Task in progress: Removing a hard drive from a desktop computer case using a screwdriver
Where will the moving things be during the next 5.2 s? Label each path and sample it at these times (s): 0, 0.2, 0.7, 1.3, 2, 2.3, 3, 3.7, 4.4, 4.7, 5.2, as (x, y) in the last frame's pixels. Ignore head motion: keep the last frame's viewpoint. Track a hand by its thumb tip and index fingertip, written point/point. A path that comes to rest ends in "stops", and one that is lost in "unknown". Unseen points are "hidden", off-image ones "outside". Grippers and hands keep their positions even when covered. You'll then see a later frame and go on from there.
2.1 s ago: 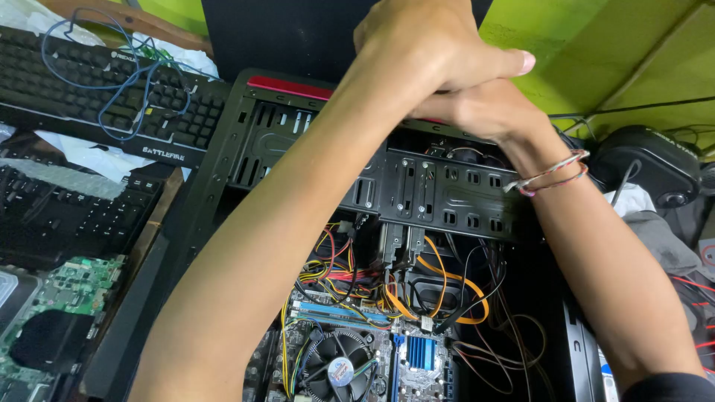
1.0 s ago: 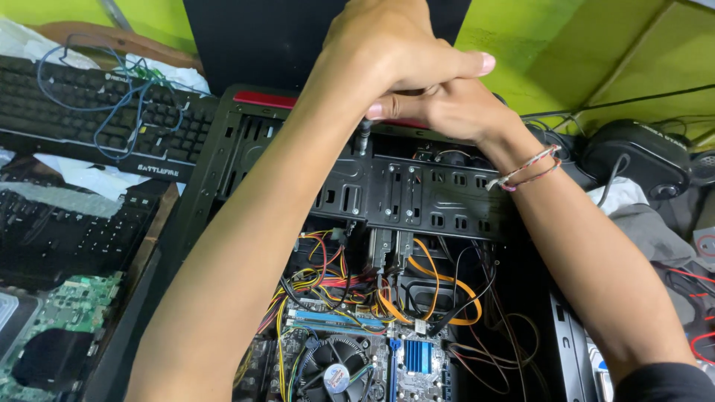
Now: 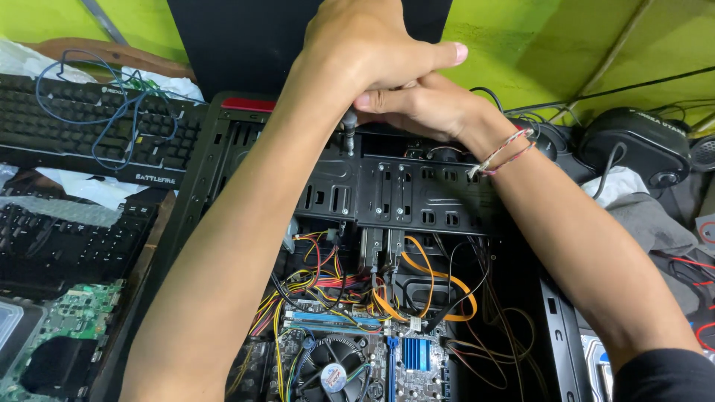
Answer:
gray and black screwdriver: (350, 125) (349, 126) (351, 124) (350, 126) (350, 129) (348, 126) (350, 136) (348, 136) (343, 123) (339, 120) (337, 78)
left hand: (463, 48)/(398, 26) (461, 48)/(399, 24) (461, 48)/(398, 23) (459, 47)/(398, 18) (460, 48)/(402, 27) (458, 44)/(399, 33) (461, 52)/(405, 11) (459, 42)/(401, 9) (448, 42)/(385, 12) (441, 23)/(376, 7) unknown
right hand: (356, 106)/(337, 90) (358, 104)/(332, 104) (359, 96)/(360, 119) (352, 109)/(340, 85) (349, 117)/(343, 100) (350, 111)/(334, 104) (341, 126)/(341, 118) (357, 121)/(341, 93) (350, 100)/(343, 92) (339, 99)/(346, 99) (320, 89)/(339, 35)

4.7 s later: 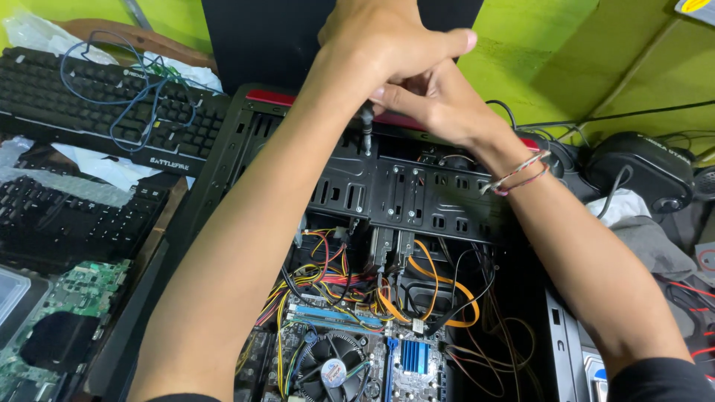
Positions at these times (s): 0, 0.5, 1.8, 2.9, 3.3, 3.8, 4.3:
gray and black screwdriver: (366, 118) (374, 77) (362, 113) (392, 108) (388, 99) (396, 111) (396, 119)
right hand: (370, 97)/(376, 98) (356, 86)/(382, 36) (352, 122)/(368, 66) (395, 101)/(431, 57) (377, 110)/(413, 61) (405, 105)/(427, 74) (402, 111)/(423, 86)

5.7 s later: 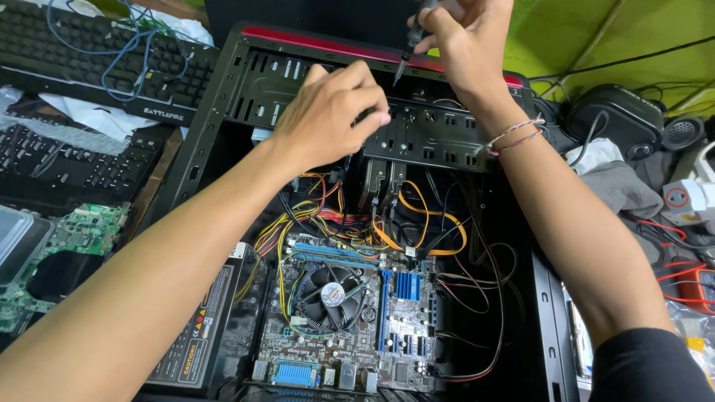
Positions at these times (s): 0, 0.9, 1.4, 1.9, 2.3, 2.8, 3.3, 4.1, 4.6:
gray and black screwdriver: (413, 33) (403, 42) (397, 43) (408, 33) (594, 47) outside outside (689, 261) (686, 260)
left hand: (387, 114)/(380, 114) (370, 99)/(368, 86) (376, 93)/(376, 106) (400, 112)/(383, 111) (544, 137)/(537, 138) (605, 242)/(614, 236) (584, 237)/(583, 233) (607, 259)/(602, 262) (575, 259)/(561, 264)
right hand: (427, 15)/outside (411, 30)/(409, 30) (397, 37)/(405, 23) (407, 34)/outside (585, 51)/(645, 9) outside outside (694, 263)/outside (694, 262)/outside

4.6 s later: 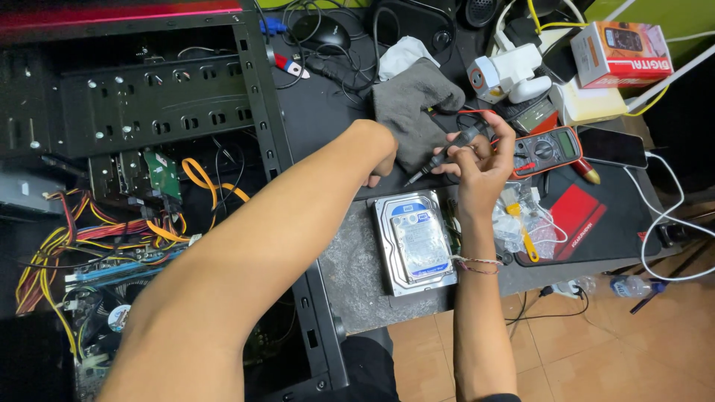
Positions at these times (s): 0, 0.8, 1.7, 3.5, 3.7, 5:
gray and black screwdriver: (450, 148) (466, 149) (462, 152) outside outside outside
gray cloth: (416, 106) (420, 99) (397, 55) stops
left hand: (373, 179)/(366, 187) (401, 135)/(408, 104) (381, 158)/(381, 142) unknown
right hand: (455, 148)/(488, 115) (471, 146)/(509, 115) (469, 150)/(506, 118) outside outside outside

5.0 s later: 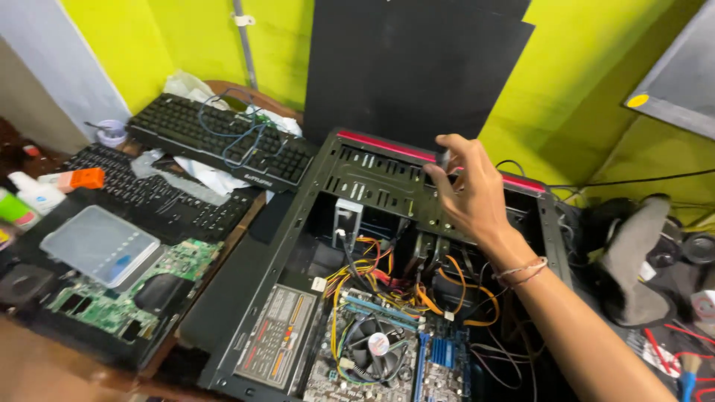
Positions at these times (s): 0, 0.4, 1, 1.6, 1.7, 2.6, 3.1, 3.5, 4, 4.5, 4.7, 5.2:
gray and black screwdriver: (442, 162) (449, 156) (445, 158) (436, 164) (435, 162) (430, 172) stops
right hand: (430, 165)/(442, 138) (436, 158)/(458, 128) (432, 162)/(460, 134) (428, 167)/(447, 139) (427, 167)/(448, 139) (422, 169)/(444, 143) (408, 185)/(438, 154) (412, 185)/(436, 156) (417, 180)/(438, 150) (411, 190)/(437, 156) (410, 181)/(440, 152) (416, 177)/(444, 150)

